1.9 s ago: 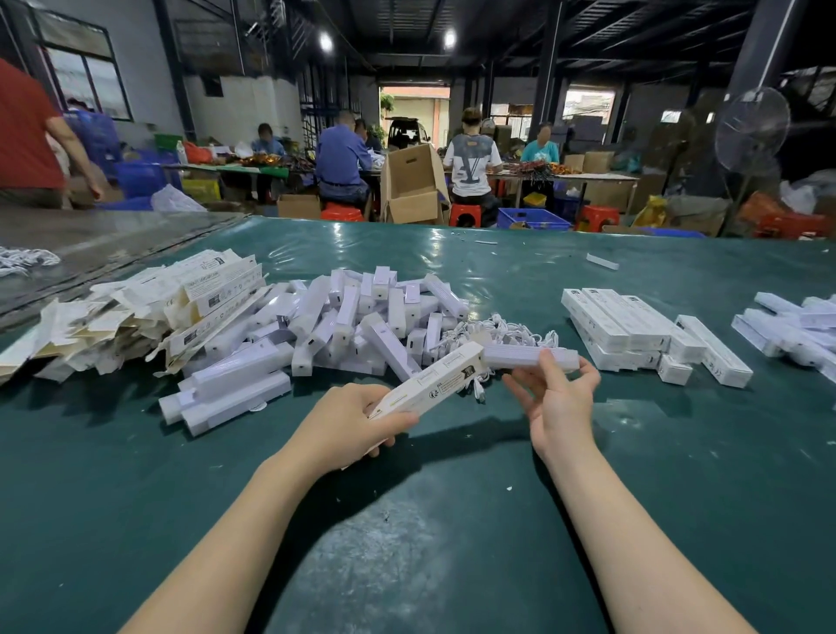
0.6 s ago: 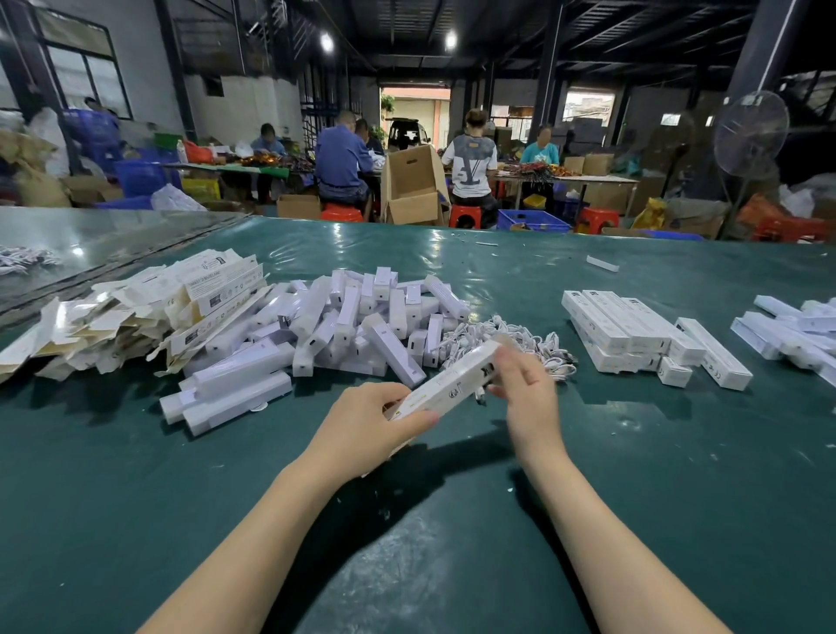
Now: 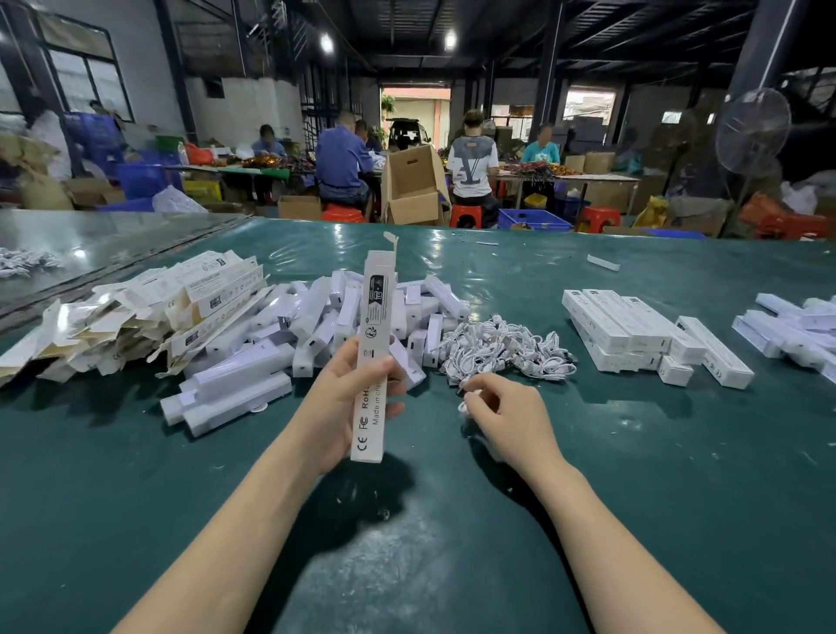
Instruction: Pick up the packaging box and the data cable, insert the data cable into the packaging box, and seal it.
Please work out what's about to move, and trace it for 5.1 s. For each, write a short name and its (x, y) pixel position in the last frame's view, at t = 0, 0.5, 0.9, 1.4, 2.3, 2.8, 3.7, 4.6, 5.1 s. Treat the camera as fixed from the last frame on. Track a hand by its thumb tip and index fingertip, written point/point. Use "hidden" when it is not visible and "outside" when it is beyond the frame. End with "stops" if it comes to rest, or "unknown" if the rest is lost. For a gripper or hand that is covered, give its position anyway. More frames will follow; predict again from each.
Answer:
white packaging box: (374, 356) (393, 404) (393, 407) (399, 408) (399, 415) stops
coiled white data cable: (466, 405) (462, 415) (457, 418) (475, 407) (481, 397) (485, 399) (476, 387) (471, 387) (472, 398)
left hand: (396, 363)/(394, 343) (398, 407)/(362, 417) (396, 413)/(370, 411) (399, 417)/(379, 408) (407, 417)/(387, 410) (411, 421)/(392, 410) (418, 413)/(397, 405) (420, 416)/(403, 405) (420, 420)/(398, 403)
right hand: (470, 392)/(459, 393) (456, 409)/(450, 394) (446, 412)/(440, 409) (453, 412)/(464, 416) (460, 396)/(466, 397) (460, 404)/(454, 386) (484, 377)/(474, 373) (476, 386)/(478, 382) (484, 397)/(459, 388)

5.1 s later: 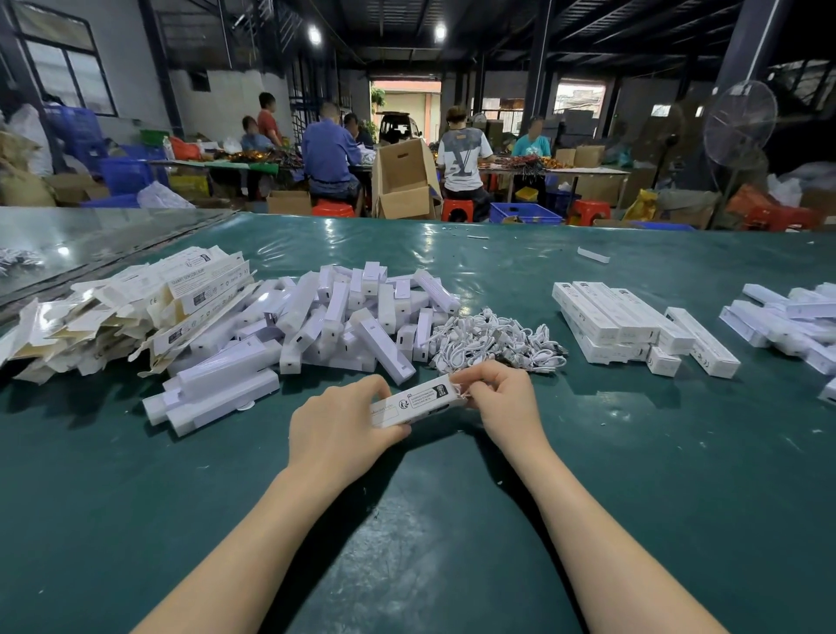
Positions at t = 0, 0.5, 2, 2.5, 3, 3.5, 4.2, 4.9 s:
white packaging box: (389, 412) (398, 414) (390, 401) (390, 407) (389, 417) (385, 420) (363, 433) (360, 436)
left hand: (410, 416)/(388, 398) (423, 417)/(406, 395) (406, 399)/(392, 398) (405, 403)/(395, 394) (408, 414)/(387, 419) (408, 410)/(430, 383) (418, 425)/(413, 404) (432, 421)/(446, 389)
right hand: (474, 391)/(449, 383) (464, 378)/(467, 372) (453, 385)/(449, 343) (447, 392)/(451, 354) (463, 398)/(443, 380) (473, 398)/(452, 378) (455, 411)/(436, 404) (442, 434)/(433, 425)

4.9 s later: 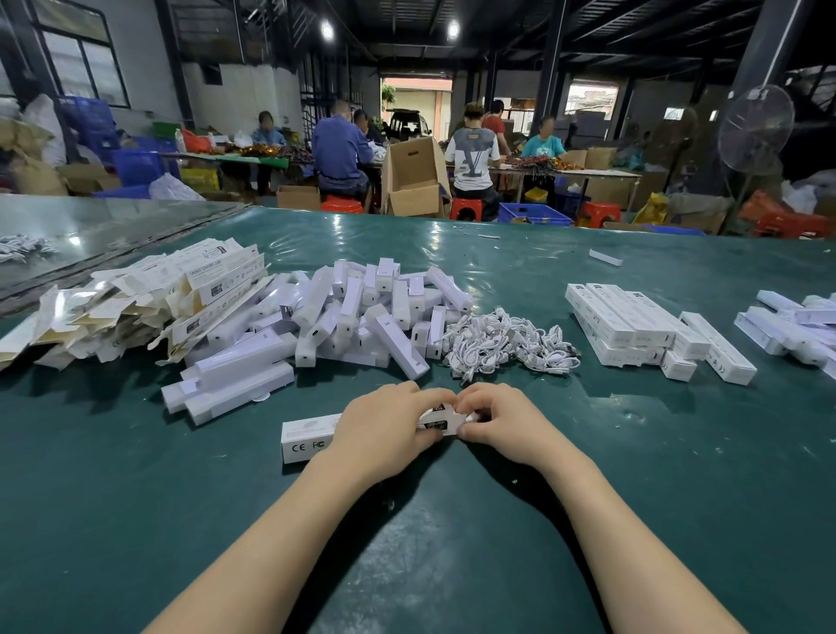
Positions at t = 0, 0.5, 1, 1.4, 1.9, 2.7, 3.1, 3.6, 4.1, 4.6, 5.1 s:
white packaging box: (375, 431) (359, 434) (357, 434) (353, 432) (355, 436) (362, 413) (364, 415) (350, 406) (352, 409) (352, 407) (458, 390)
left hand: (447, 418)/(461, 387) (446, 419)/(450, 401) (449, 423)/(448, 405) (443, 423)/(442, 404) (435, 444)/(444, 417) (439, 412)/(429, 372) (450, 407)/(438, 370) (430, 391)/(415, 361) (433, 382)/(418, 361) (431, 381)/(421, 348) (447, 403)/(420, 418)
right hand: (456, 431)/(448, 423) (442, 430)/(444, 427) (451, 428)/(444, 432) (449, 426)/(445, 423) (442, 433)/(443, 428) (442, 384)/(458, 385) (441, 379)/(449, 392) (437, 379)/(424, 366) (428, 376)/(428, 362) (423, 378)/(421, 361) (508, 349)/(525, 335)

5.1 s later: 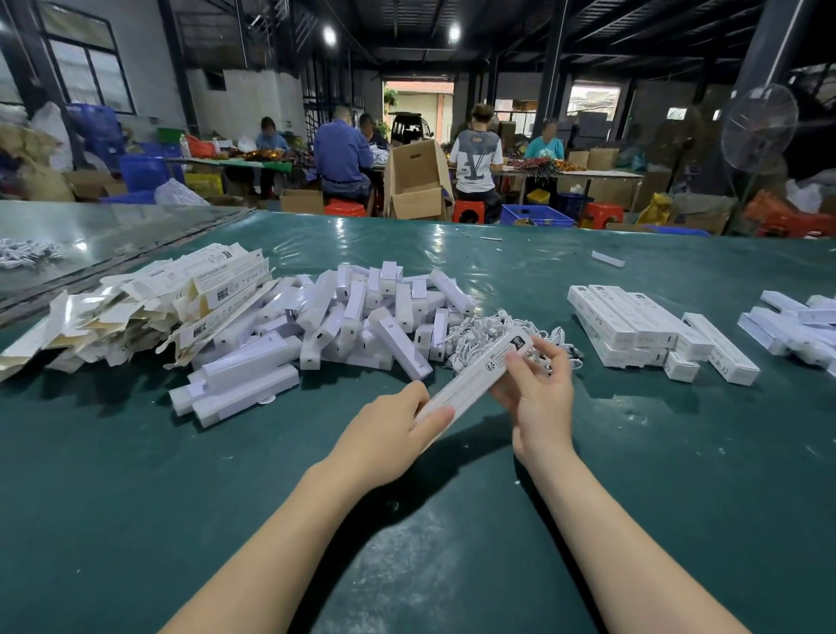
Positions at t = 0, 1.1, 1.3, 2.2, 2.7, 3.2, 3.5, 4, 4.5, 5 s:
white packaging box: (460, 392) (449, 314) (579, 271) (658, 298) stops
white packaging box: hidden hidden hidden (227, 282) (227, 282) (230, 286) (277, 249) (556, 346) (516, 346) (520, 384)
left hand: (449, 404)/(423, 420) (462, 421)/(448, 395) (456, 421)/(450, 405) (408, 393)/(419, 392) (280, 321)/(248, 300) (258, 322)/(230, 324) (291, 296)/(268, 273) (449, 439)/(462, 433) (446, 405)/(439, 392) (445, 411)/(449, 410)
right hand: (509, 351)/(527, 337) (472, 357)/(488, 349) (575, 313)/(586, 306) (498, 407)/(487, 406) (493, 407)/(479, 406) (491, 406)/(479, 408) (476, 393)/(468, 390) (472, 377)/(474, 374) (442, 383)/(444, 389) (484, 380)/(486, 367)

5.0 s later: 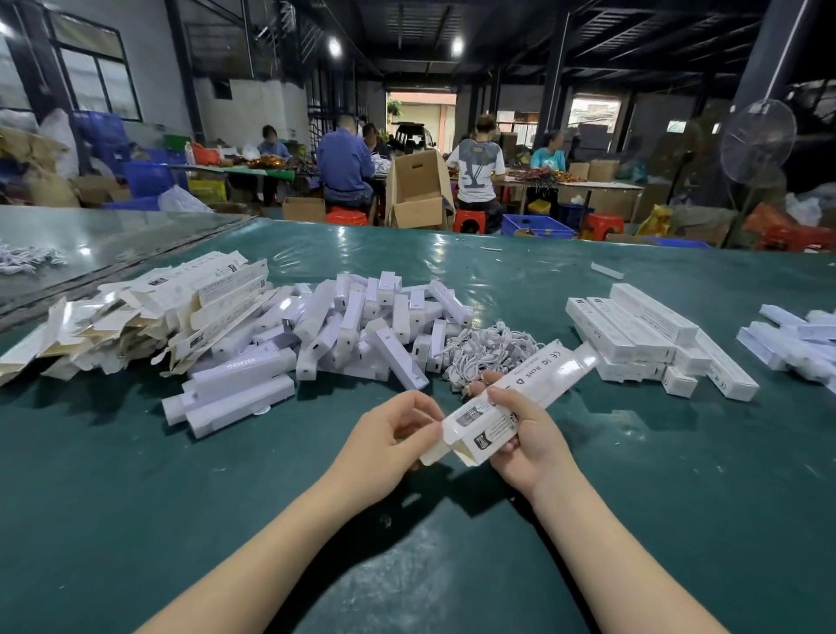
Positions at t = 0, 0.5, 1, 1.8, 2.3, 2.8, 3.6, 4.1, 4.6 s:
white packaging box: (515, 399) (520, 403) (521, 390) (515, 389) (512, 391) (523, 392) (459, 390) (450, 406) (454, 404)
white light bar: (243, 375) (243, 375) (243, 375) (243, 375) (243, 375) (243, 375) (244, 371) (292, 321) (354, 357)
left hand: (439, 424)/(444, 423) (468, 463)/(466, 454) (449, 422)/(448, 426) (418, 395)/(414, 394) (404, 389)/(407, 385) (387, 368)/(437, 357) (246, 388)/(233, 366) (286, 320)/(296, 325) (361, 355)/(353, 341)
right hand: (480, 392)/(482, 380) (510, 356)/(494, 383) (502, 363)/(484, 376) (477, 373)/(460, 376) (466, 384)/(456, 372) (465, 386)/(462, 365) (476, 418)/(499, 400) (465, 394)/(479, 410) (462, 390)/(500, 429)

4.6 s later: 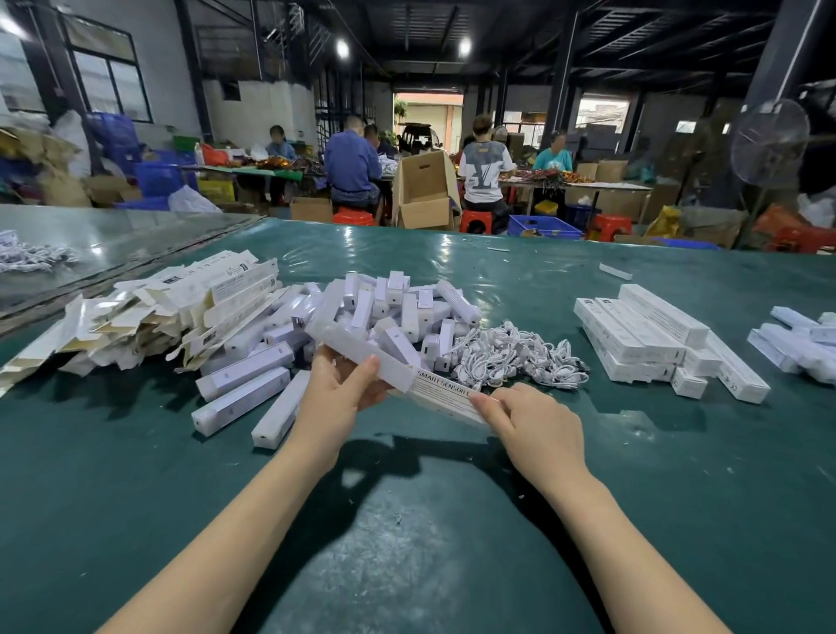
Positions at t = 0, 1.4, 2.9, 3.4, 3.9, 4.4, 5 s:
white packaging box: (464, 403) (455, 401) (376, 372) (403, 413) (386, 433) (373, 437) (352, 436)
coiled white data cable: hidden hidden (476, 387) (493, 412) (489, 435) (481, 439) (454, 433)
left hand: (371, 354)/(363, 340) (385, 362)/(378, 361) (376, 396)/(392, 371) (392, 419)/(399, 394) (408, 434)/(413, 406) (435, 447)/(472, 421) (415, 436)/(442, 429)
right hand: (471, 390)/(508, 429) (471, 379)/(495, 429) (468, 414)/(470, 382) (504, 395)/(525, 418) (496, 432)/(470, 425) (481, 443)/(468, 437) (448, 436)/(455, 436)

